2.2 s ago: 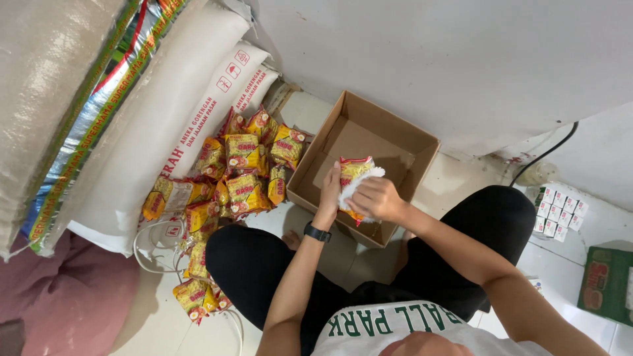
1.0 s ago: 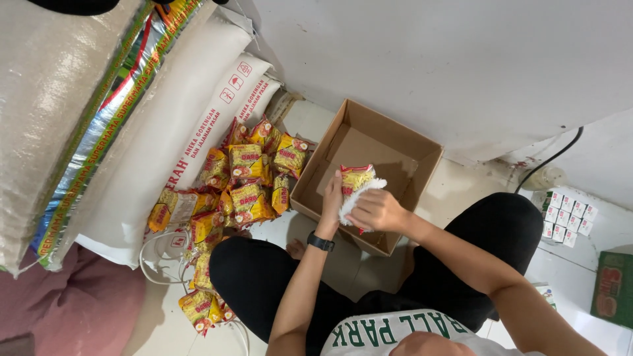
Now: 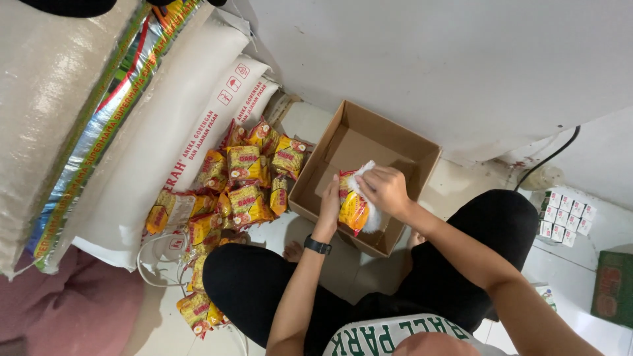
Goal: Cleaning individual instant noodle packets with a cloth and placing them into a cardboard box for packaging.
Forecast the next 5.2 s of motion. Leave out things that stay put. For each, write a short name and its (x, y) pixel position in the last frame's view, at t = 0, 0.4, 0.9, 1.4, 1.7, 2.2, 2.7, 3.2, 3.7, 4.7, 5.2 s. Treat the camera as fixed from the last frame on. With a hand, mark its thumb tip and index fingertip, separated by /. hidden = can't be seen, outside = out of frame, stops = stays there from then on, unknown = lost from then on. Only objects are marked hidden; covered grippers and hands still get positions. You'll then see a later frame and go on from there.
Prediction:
yellow instant noodle packet: (355, 201) (355, 205) (361, 203) (361, 199) (355, 195) (352, 188) (350, 191) (350, 190) (354, 199) (333, 185) (345, 190)
fluffy white cloth: (368, 194) (369, 197) (376, 194) (372, 190) (364, 198) (364, 192) (362, 197) (363, 195) (372, 189) (343, 206) (355, 192)
left hand: (344, 173)/(353, 177) (342, 177)/(351, 179) (352, 174)/(360, 177) (351, 169)/(358, 173) (348, 169)/(353, 174) (346, 159)/(349, 162) (336, 162)/(338, 163) (338, 164)/(344, 168) (347, 170)/(353, 172) (316, 168)/(340, 177) (334, 169)/(339, 173)
right hand: (358, 179)/(369, 187) (358, 179)/(370, 188) (364, 175)/(374, 183) (361, 180)/(369, 188) (350, 193)/(358, 199) (353, 177)/(361, 183) (348, 184)/(358, 190) (349, 181)/(357, 188) (361, 166)/(371, 173) (341, 208)/(351, 213) (348, 186)/(355, 189)

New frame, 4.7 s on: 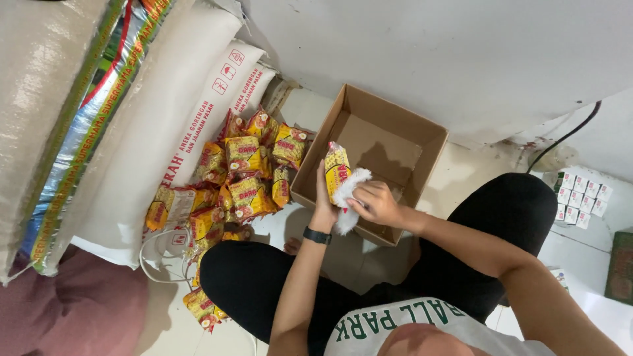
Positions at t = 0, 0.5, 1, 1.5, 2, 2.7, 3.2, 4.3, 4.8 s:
yellow instant noodle packet: (338, 174) (351, 180) (355, 186) (357, 190) (352, 185) (353, 184) (354, 183) (334, 178) (332, 181)
fluffy white cloth: (350, 196) (362, 182) (376, 178) (375, 189) (365, 186) (370, 177) (371, 166) (348, 160) (349, 161)
left hand: (320, 157)/(345, 166) (339, 158)/(345, 162) (352, 153)/(344, 163) (358, 152)/(346, 164) (348, 153)/(337, 164) (346, 154)/(336, 160) (348, 154)/(335, 162) (317, 158)/(338, 156) (324, 161)/(325, 155)
right hand: (348, 199)/(359, 203) (354, 175)/(362, 178) (362, 159)/(370, 158) (366, 161)/(369, 156) (362, 176)/(363, 164) (366, 165)/(368, 154) (370, 164)/(372, 157) (355, 185)/(351, 172) (354, 173)/(354, 167)

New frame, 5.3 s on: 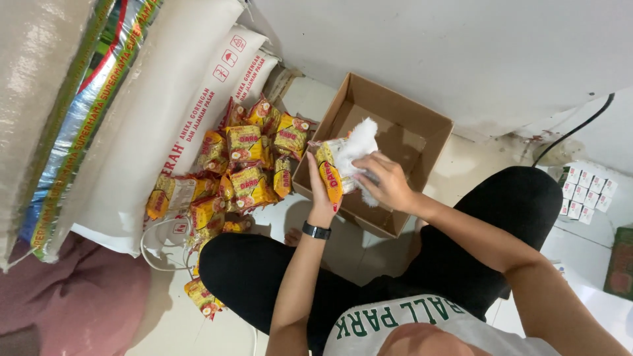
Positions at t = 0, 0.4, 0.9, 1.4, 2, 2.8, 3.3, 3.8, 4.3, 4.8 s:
fluffy white cloth: (358, 154) (354, 151) (349, 163) (362, 183) (354, 179) (364, 179) (359, 181) (352, 172) (352, 168) (353, 167)
left hand: (304, 148)/(333, 143) (298, 146)/(329, 141) (309, 146)/(337, 141) (320, 146)/(340, 141) (322, 146)/(343, 144) (322, 143)/(332, 142) (321, 142)/(329, 142) (309, 149)/(328, 145) (302, 154)/(330, 147) (297, 157)/(323, 150)
right hand: (356, 175)/(351, 166) (352, 181)/(353, 178) (343, 197)/(339, 195) (356, 179)/(357, 178) (351, 194)/(349, 192) (364, 172)/(361, 171) (359, 173)/(360, 175) (353, 184)/(357, 186) (351, 181)/(354, 183) (350, 176)/(355, 178)

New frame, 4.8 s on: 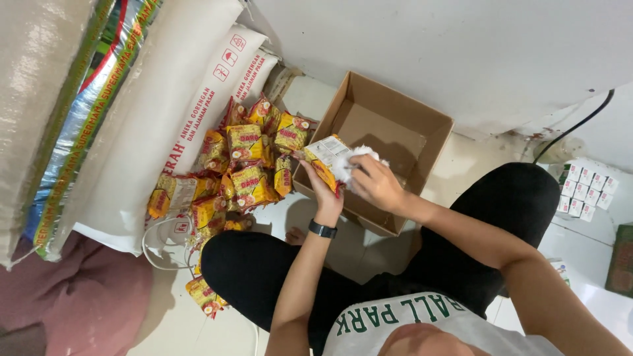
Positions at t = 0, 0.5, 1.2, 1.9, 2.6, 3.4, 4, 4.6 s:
yellow instant noodle packet: (328, 162) (330, 159) (336, 166) (328, 162) (331, 169) (328, 165) (333, 162) (350, 166)
fluffy white cloth: (353, 165) (354, 169) (367, 178) (346, 164) (347, 167) (345, 164) (397, 130) (386, 111)
left hand: (297, 155)/(323, 149) (301, 158)/(324, 149) (307, 157)/(326, 150) (309, 156)/(338, 149) (307, 151)/(332, 148) (303, 149)/(322, 147) (296, 154)/(308, 151) (315, 154)/(342, 152)
right hand: (350, 174)/(355, 177) (343, 188)/(348, 192) (366, 154)/(361, 151) (341, 185)/(338, 187) (351, 175)/(353, 176) (346, 185)/(350, 177) (417, 92)/(403, 95) (380, 151)/(403, 137)

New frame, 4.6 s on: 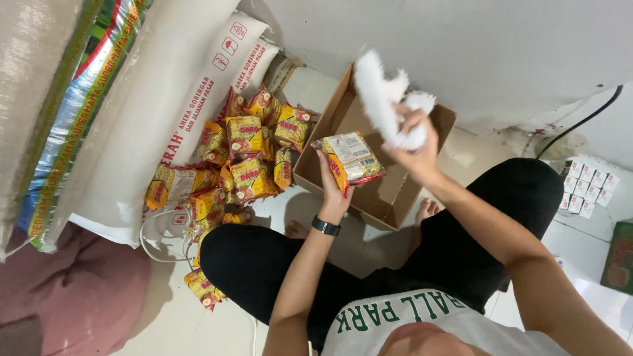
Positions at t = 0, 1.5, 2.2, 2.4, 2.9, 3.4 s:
yellow instant noodle packet: (350, 160) (340, 162) (344, 164) (339, 162) (329, 157) (332, 153)
fluffy white cloth: (389, 104) (369, 168) (374, 160) (369, 158) (357, 150) (395, 131)
left hand: (315, 148)/(343, 146) (323, 152)/(347, 149) (319, 143)/(350, 133) (315, 146)/(343, 134) (297, 151)/(317, 137) (294, 155)/(312, 142)
right hand: (382, 145)/(406, 131) (359, 155)/(350, 135) (375, 130)/(379, 125) (371, 126)/(372, 130) (368, 132)/(360, 135) (393, 117)/(399, 109)

